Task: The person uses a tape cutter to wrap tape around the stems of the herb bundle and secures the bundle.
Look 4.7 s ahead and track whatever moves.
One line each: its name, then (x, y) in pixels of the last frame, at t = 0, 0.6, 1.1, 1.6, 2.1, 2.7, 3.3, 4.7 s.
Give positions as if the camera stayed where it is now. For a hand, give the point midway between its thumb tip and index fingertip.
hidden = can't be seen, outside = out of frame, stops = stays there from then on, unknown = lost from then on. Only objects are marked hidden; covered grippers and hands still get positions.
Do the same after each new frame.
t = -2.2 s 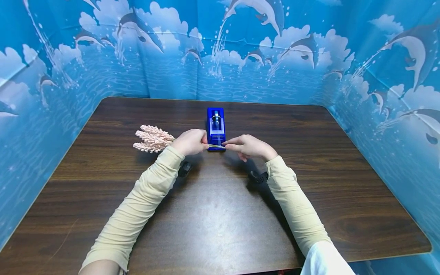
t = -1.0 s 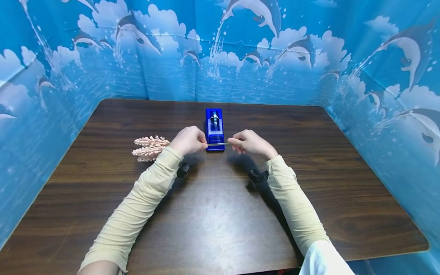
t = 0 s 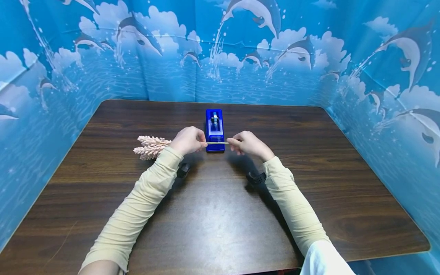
right hand: (226, 145) (225, 143) (224, 142) (225, 142) (223, 142) (225, 141) (221, 146) (225, 154)

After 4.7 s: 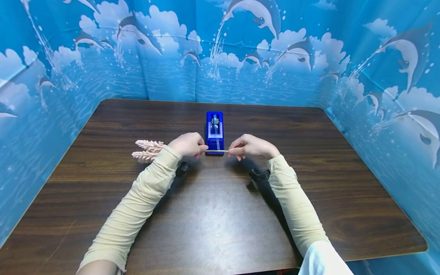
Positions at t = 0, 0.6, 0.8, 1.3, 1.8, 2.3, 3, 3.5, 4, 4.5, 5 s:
pale pink herb bundle with green stems: (155, 150) (152, 151) (153, 151) (156, 144) (158, 143) (158, 141) (156, 146) (156, 141) stops
left hand: (199, 151) (198, 150) (197, 148) (198, 147) (200, 145) (199, 144) (198, 147) (198, 144) (199, 142) (198, 142) (198, 146)
right hand: (224, 154) (224, 149) (224, 149) (223, 148) (224, 147) (221, 146) (221, 145) (220, 144) (219, 144) (218, 144) (216, 148)

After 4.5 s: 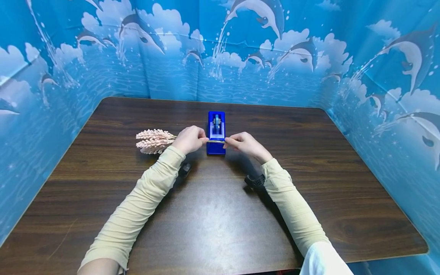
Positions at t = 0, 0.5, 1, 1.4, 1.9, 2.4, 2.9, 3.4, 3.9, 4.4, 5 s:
pale pink herb bundle with green stems: (160, 141) (158, 141) (152, 149) (153, 152) (153, 151) (154, 146) (153, 144) (155, 149) (158, 144) (159, 139) (161, 144)
left hand: (200, 142) (200, 145) (200, 153) (200, 153) (201, 152) (200, 150) (198, 149) (200, 148) (202, 147) stops
right hand: (221, 144) (219, 148) (219, 150) (223, 154) (224, 152) (224, 151) (222, 150) (222, 148) (222, 149) (220, 146) (220, 145)

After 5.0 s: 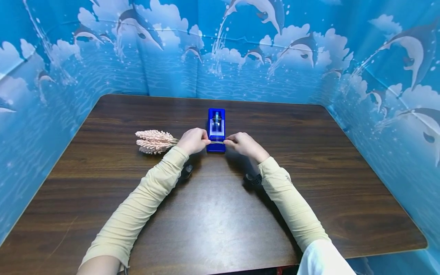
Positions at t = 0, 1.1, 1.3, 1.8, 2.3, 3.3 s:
pale pink herb bundle with green stems: (160, 142) (154, 138) (154, 134) (164, 119) (172, 97) (186, 114)
left hand: (202, 142) (201, 142) (201, 143) (200, 136) (188, 122) (181, 140)
right hand: (219, 143) (212, 142) (210, 145) (208, 146) (190, 131) (175, 162)

